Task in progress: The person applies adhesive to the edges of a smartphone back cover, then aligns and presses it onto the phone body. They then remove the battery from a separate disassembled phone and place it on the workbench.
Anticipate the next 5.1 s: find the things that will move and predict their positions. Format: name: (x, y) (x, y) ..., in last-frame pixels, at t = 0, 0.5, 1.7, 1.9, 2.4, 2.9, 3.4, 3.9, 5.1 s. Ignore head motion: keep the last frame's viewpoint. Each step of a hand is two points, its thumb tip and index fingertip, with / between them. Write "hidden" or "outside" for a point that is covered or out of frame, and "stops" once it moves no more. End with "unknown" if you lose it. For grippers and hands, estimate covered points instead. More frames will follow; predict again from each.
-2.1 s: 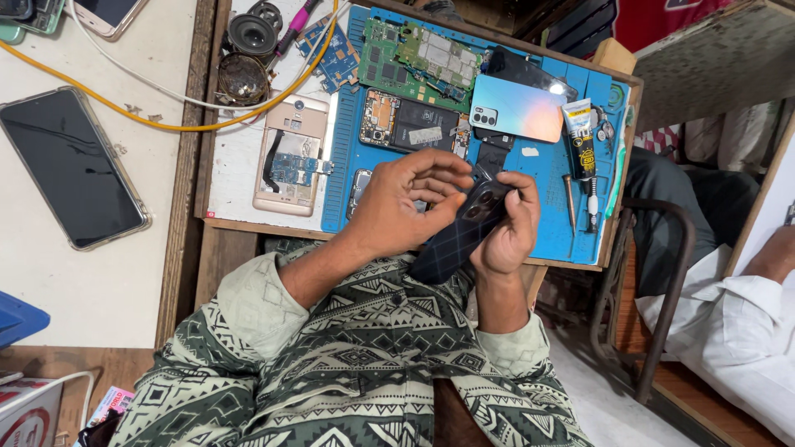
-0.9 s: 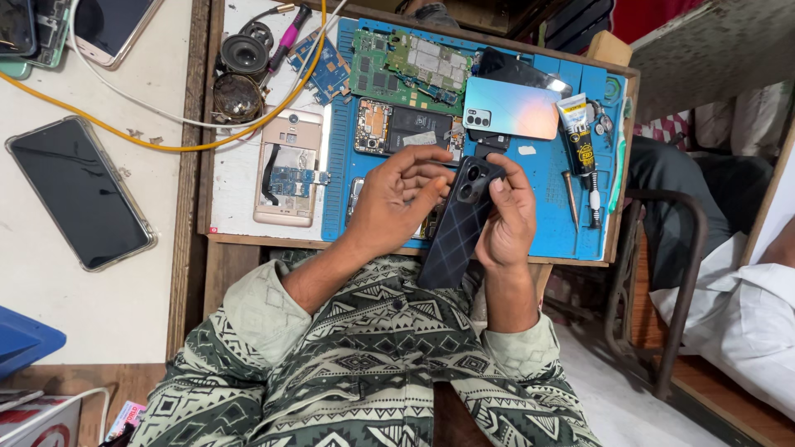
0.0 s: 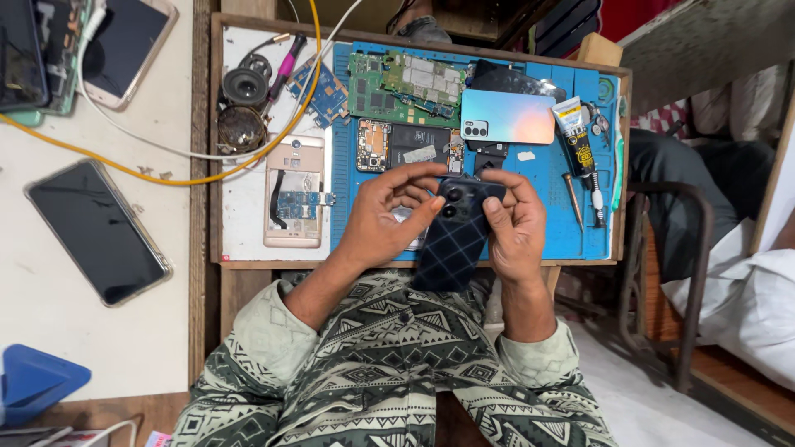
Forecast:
dark blue checkered phone back cover: (456, 233) (466, 231) (468, 218) (468, 219) (464, 221) (490, 177) (492, 183) (537, 169) (486, 189)
left hand: (439, 205)/(444, 171) (450, 217)/(455, 201) (446, 196)/(446, 159) (445, 199)/(439, 167) (432, 182)/(434, 144) (424, 188)/(432, 152) (464, 216)/(473, 177) (480, 245)/(468, 200) (460, 205)/(459, 171)
right hand: (488, 199)/(487, 176) (479, 210)/(480, 200) (487, 220)/(492, 208) (487, 220)/(492, 208) (492, 212)/(489, 201) (514, 193)/(511, 173) (504, 201)/(505, 176) (547, 192)/(547, 166) (524, 196)/(505, 180)

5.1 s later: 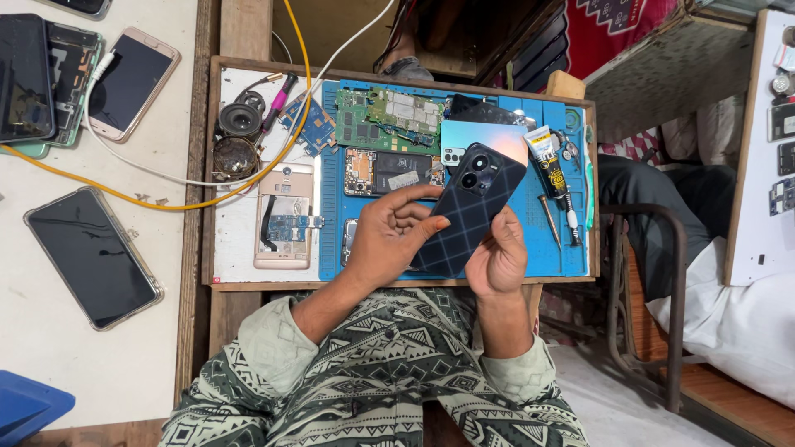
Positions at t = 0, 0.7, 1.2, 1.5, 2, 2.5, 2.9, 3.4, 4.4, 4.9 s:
dark blue checkered phone back cover: (467, 210) (450, 217) (451, 216) (449, 223) (451, 231) (474, 230) (471, 227) (474, 231) (450, 234) (463, 235)
left hand: (443, 225)/(442, 193) (426, 215)/(430, 193) (426, 218)/(426, 191) (431, 217)/(420, 177) (438, 216)/(443, 196) (450, 231)/(456, 212) (450, 226)/(453, 205) (457, 235)/(460, 214) (438, 216)/(441, 205) (427, 208)/(428, 186)
right hand: (503, 215)/(485, 201) (490, 213)/(483, 221) (479, 215)/(483, 205) (471, 224)/(476, 216) (482, 230)/(486, 213) (488, 234)/(502, 224) (494, 223)/(497, 207) (490, 215)/(494, 209) (464, 230)/(470, 216) (497, 226)/(495, 217)

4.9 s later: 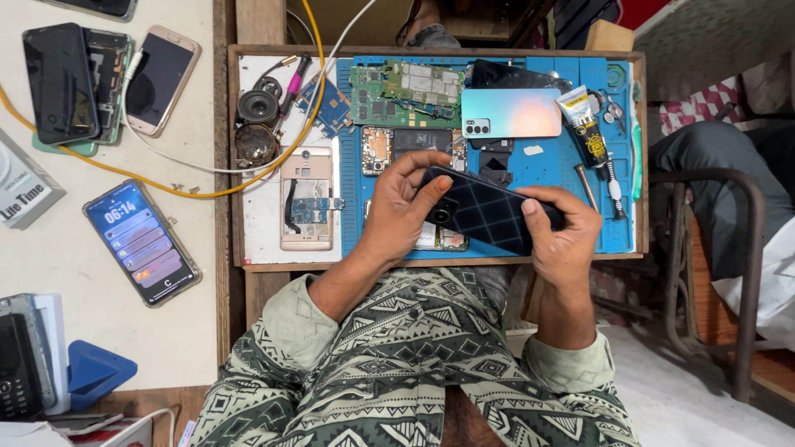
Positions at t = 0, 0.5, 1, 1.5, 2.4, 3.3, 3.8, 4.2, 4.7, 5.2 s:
dark blue checkered phone back cover: (488, 211) (494, 213) (489, 216) (461, 213) (458, 215) (467, 215) (491, 214) (520, 205) (530, 189) (480, 205)
left hand: (449, 184)/(451, 162) (453, 194)/(453, 174) (455, 184)/(455, 164) (471, 192)/(446, 146) (444, 155)/(455, 156) (458, 198)/(455, 178) (461, 221)/(456, 204) (455, 236)/(441, 246) (465, 228)/(455, 191) (448, 181)/(448, 186)
right hand: (526, 201)/(524, 191) (528, 209)/(528, 199) (528, 211)/(528, 201) (493, 227)/(496, 210) (491, 233)/(495, 219) (494, 230)/(500, 217) (503, 223)/(510, 217) (517, 228)/(526, 235) (538, 216)/(532, 223) (509, 231)/(537, 217)

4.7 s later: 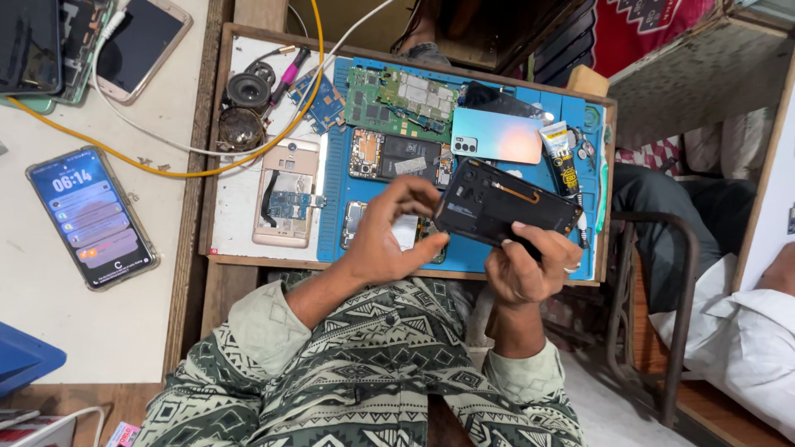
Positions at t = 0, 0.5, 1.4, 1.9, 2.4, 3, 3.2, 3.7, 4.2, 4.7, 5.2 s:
dark blue checkered phone back cover: (507, 210) (457, 220) (446, 243) (440, 257) (430, 260) (422, 263) (424, 247) (446, 244) (451, 247) (458, 250) (457, 249)
left hand: (442, 240)/(436, 203) (429, 193)/(428, 197) (444, 191)/(452, 199) (459, 208)/(454, 218) (448, 203)/(451, 204) (443, 204)/(441, 209) (437, 199)/(441, 204) (439, 210)/(439, 220) (446, 213)/(444, 223) (450, 216)/(452, 225) (455, 220)/(461, 232)
right hand: (510, 236)/(505, 243) (484, 248)/(512, 237) (499, 218)/(508, 193) (484, 212)/(485, 200) (473, 208)/(470, 205) (464, 208)/(463, 206) (472, 199)/(469, 194) (502, 203)/(480, 181) (516, 202)/(488, 183) (518, 205)/(495, 187) (496, 232)/(497, 214)

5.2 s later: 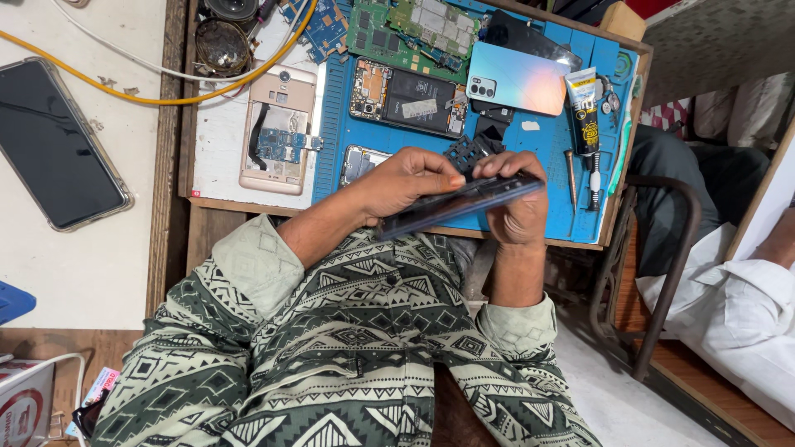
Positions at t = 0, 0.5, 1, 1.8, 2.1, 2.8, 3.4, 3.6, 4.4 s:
dark blue checkered phone back cover: (460, 206) (442, 179) (436, 195) (443, 189) (454, 194) (461, 197) (438, 193) (432, 193) (435, 182)
left hand: (460, 175)/(465, 188) (438, 190)/(465, 181) (426, 231)/(463, 208) (444, 242)/(464, 205) (451, 244)/(457, 222) (459, 252)/(451, 234) (443, 214)/(467, 198) (438, 203)/(460, 199) (440, 188)/(454, 181)
right hand: (503, 190)/(505, 171) (491, 170)/(497, 147) (482, 171)/(490, 158) (487, 168)/(486, 159) (482, 173)/(486, 155) (473, 161)/(474, 154) (508, 174)/(506, 151) (498, 170)/(501, 146) (459, 186)/(501, 127)

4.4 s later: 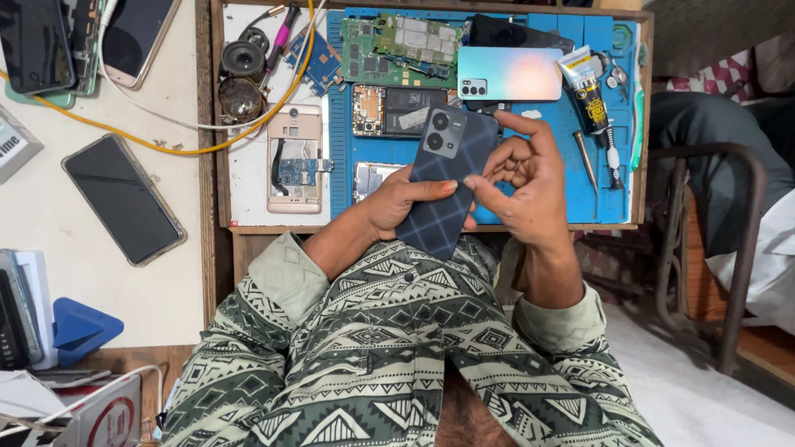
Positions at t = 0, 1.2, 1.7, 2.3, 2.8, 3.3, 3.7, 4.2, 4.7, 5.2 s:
dark blue checkered phone back cover: (446, 181) (431, 162) (438, 164) (606, 152) (425, 148) (390, 127) (390, 126) (424, 147) (430, 144) (343, 96)
black plastic motherboard shield: (469, 145) (469, 145) (469, 145) (469, 145) (469, 145) (469, 145) (469, 149) (494, 138) (443, 151) (376, 92)
left hand: (451, 185)/(467, 179) (434, 161)/(452, 153) (449, 177)/(453, 158) (404, 151)/(404, 148) (415, 164)/(416, 133) (375, 127)/(389, 126) (375, 125)/(385, 118) (421, 163)/(412, 109) (425, 176)/(414, 107) (350, 122)/(315, 62)
right hand: (470, 181)/(501, 119) (462, 188)/(469, 140) (460, 186)/(465, 162) (602, 169)/(620, 154) (421, 193)/(421, 178) (469, 179)/(494, 133) (479, 172)/(490, 139) (516, 156)/(531, 130) (498, 152)/(504, 133) (501, 156)/(514, 138)

